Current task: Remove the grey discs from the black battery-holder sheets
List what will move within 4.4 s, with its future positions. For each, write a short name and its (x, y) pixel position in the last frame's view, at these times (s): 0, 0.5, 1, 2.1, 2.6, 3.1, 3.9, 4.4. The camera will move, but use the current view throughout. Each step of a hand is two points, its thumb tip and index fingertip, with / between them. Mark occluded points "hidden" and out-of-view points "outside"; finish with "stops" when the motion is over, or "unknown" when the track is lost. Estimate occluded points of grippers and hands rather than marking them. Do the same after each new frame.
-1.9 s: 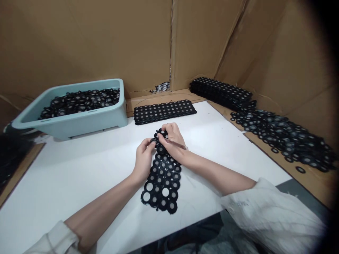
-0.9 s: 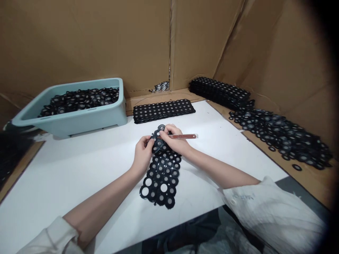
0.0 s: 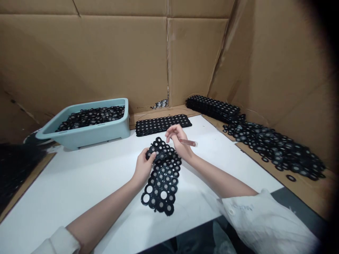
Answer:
slim reddish metal knife: (185, 142) (232, 129) (278, 117) (181, 145) (180, 150) (172, 154) (173, 155) (185, 140)
small black ring piece: hidden (152, 154) (256, 113) hidden hidden hidden hidden hidden
right hand: (172, 134)/(167, 133) (158, 154)/(156, 154) (263, 108)/(250, 104) (164, 146)/(169, 151) (162, 148)/(168, 152) (160, 148)/(164, 152) (162, 152)/(167, 155) (166, 143)/(174, 147)

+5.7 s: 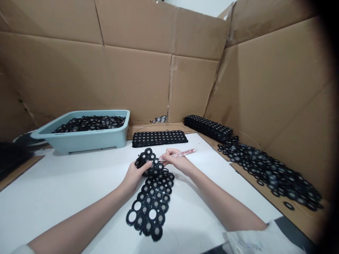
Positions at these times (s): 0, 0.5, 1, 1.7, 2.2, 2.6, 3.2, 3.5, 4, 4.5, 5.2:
slim reddish metal knife: (180, 154) (180, 157) (181, 158) (180, 158) (174, 167) (174, 165) (177, 162) (176, 164) (170, 171) (178, 161) (178, 161)
left hand: (152, 162)/(153, 160) (152, 164)/(153, 164) (153, 164)/(155, 162) (154, 165)/(156, 164) (156, 167)/(156, 169) (153, 162)/(157, 166) (152, 164)/(154, 165) (153, 164)/(154, 166) (154, 163)/(157, 164) (153, 163)/(151, 161) (153, 164)/(154, 166)
right hand: (162, 156)/(169, 160) (160, 157)/(168, 162) (161, 155)/(168, 161) (161, 160)/(168, 164) (158, 164)/(165, 168) (159, 162)/(166, 166) (159, 159)/(165, 165) (159, 160)/(163, 163) (158, 160)/(161, 160) (161, 156)/(164, 160) (161, 157)/(164, 162)

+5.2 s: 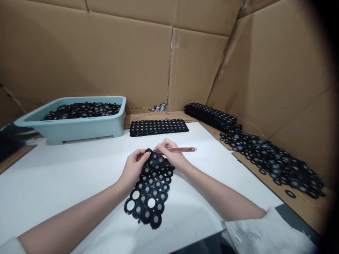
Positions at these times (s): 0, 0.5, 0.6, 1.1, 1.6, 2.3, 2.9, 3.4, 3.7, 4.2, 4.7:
slim reddish metal knife: (177, 150) (175, 153) (176, 151) (177, 152) (171, 162) (180, 146) (178, 147) (171, 159) (172, 159) (183, 138) (177, 138)
right hand: (159, 146)/(163, 151) (157, 148)/(161, 155) (158, 148)/(161, 155) (158, 147)/(162, 154) (156, 151)/(162, 156) (160, 148)/(168, 152) (160, 149)/(168, 153) (156, 150)/(162, 155) (156, 149)/(161, 155) (179, 134)/(179, 132) (173, 138)/(180, 139)

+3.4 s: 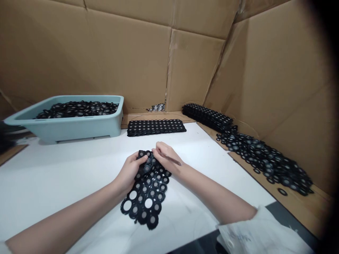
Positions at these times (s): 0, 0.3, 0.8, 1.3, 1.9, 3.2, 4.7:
black perforated sheet with grey discs: (148, 188) (149, 188) (152, 185) (151, 187) (148, 192) (148, 194) (148, 196)
slim reddish metal knife: (169, 158) (169, 158) (181, 138) (175, 138) (181, 143) stops
left hand: (149, 155)/(150, 156) (150, 156)/(151, 156) (152, 157)/(150, 157) (149, 153)/(147, 161) (147, 158)/(140, 164) (146, 157)/(149, 153) (149, 159)/(153, 158)
right hand: (154, 149)/(160, 154) (154, 148)/(158, 154) (177, 133)/(177, 131) (171, 137)/(178, 138) (148, 169)/(150, 167) (154, 158)/(160, 166) (152, 165)/(153, 165)

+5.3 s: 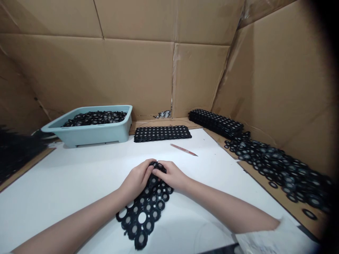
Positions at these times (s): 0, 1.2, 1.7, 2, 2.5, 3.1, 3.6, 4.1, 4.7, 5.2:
black perforated sheet with grey discs: (146, 202) (151, 202) (149, 201) (150, 200) (149, 205) (150, 184) (155, 171) (138, 171) (100, 161) (103, 174)
left hand: (152, 167)/(158, 162) (153, 175)/(158, 168) (152, 172)/(157, 164) (151, 173)/(155, 167) (150, 174)/(155, 171) (141, 166)/(146, 162) (129, 152)/(130, 164) (130, 159)/(129, 160) (63, 165)/(54, 167) (137, 157)/(139, 159)
right hand: (154, 170)/(153, 173) (156, 175)/(154, 175) (156, 170)/(157, 170) (154, 171)/(155, 172) (152, 166)/(154, 175) (149, 171)/(156, 171) (159, 154)/(160, 154) (143, 132)/(148, 129) (141, 143)/(144, 146) (141, 163)/(147, 168)

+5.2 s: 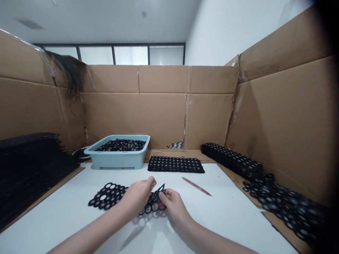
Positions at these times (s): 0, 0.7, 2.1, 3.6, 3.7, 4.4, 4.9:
black perforated sheet with grey discs: (125, 197) (125, 199) (132, 201) (133, 204) (130, 203) (132, 206) (130, 206)
left hand: (154, 184)/(155, 188) (153, 190)/(152, 199) (156, 196)/(154, 207) (159, 199)/(160, 204) (151, 187)/(152, 195) (161, 206)/(163, 207) (155, 196)/(156, 201)
right hand: (157, 191)/(161, 199) (158, 205)/(156, 202) (161, 211)/(162, 204) (157, 202)/(156, 208) (157, 204)/(157, 210) (154, 209)/(155, 229) (155, 209)/(159, 221)

